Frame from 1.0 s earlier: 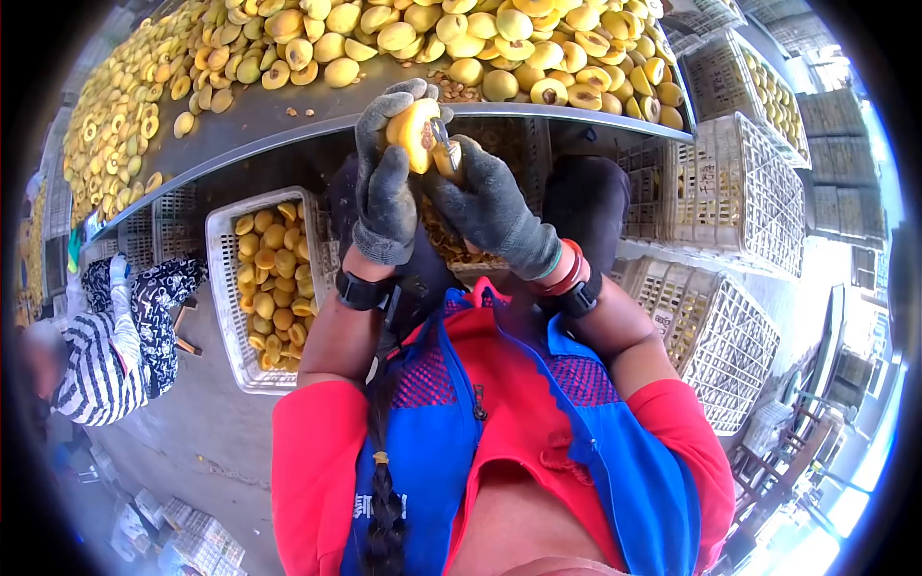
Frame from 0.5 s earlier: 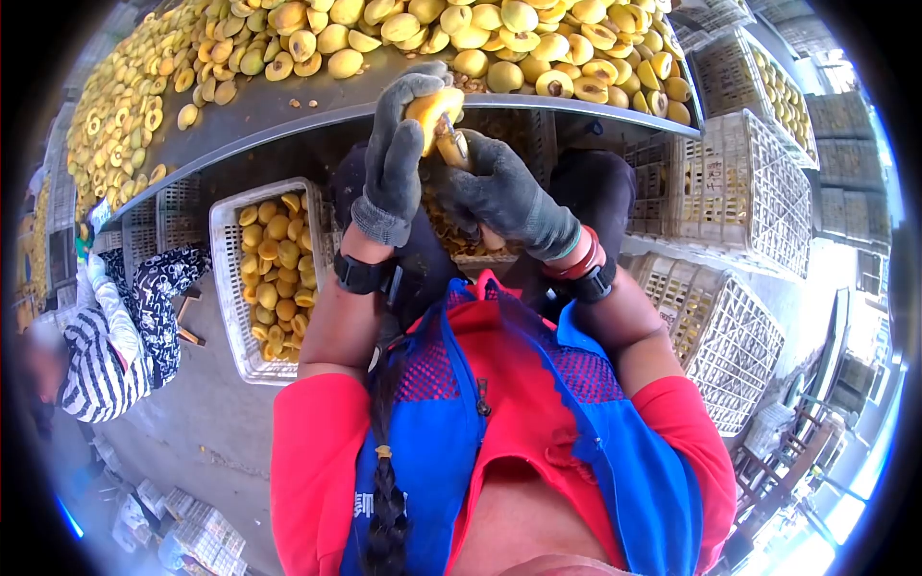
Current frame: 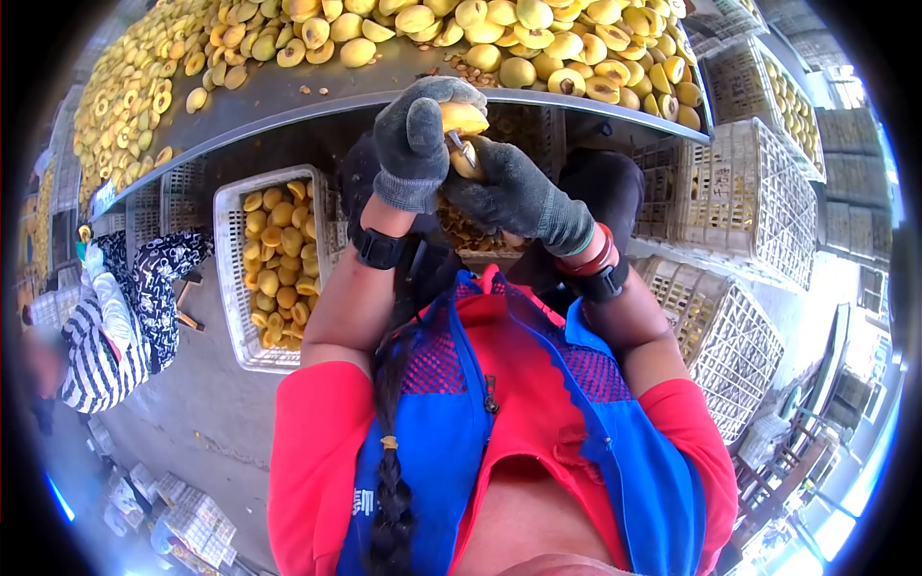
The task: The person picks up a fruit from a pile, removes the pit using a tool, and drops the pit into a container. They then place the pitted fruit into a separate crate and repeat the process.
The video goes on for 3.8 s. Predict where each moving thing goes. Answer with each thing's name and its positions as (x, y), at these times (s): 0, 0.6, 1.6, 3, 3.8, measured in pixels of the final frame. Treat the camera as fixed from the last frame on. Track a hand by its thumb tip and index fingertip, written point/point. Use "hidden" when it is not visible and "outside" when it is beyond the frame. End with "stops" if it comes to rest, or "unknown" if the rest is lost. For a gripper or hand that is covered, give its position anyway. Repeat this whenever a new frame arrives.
pitting knife with wooden handle: (464, 157) (467, 174) (474, 170) (470, 132) (474, 154)
yellow peach half: (461, 118) (478, 139) hidden hidden hidden
yellow peach half: hidden hidden hidden (444, 113) (423, 105)
brown peach pit: hidden hidden hidden (441, 116) (447, 143)
left hand: (420, 110)/(464, 96) (456, 110)/(486, 122) (224, 169)/(205, 175) (412, 88)/(440, 89) (377, 72)/(427, 73)
right hand: (447, 191)/(440, 175) (459, 206)/(453, 193) (473, 192)/(479, 177) (460, 149)/(475, 128) (460, 190)/(461, 177)

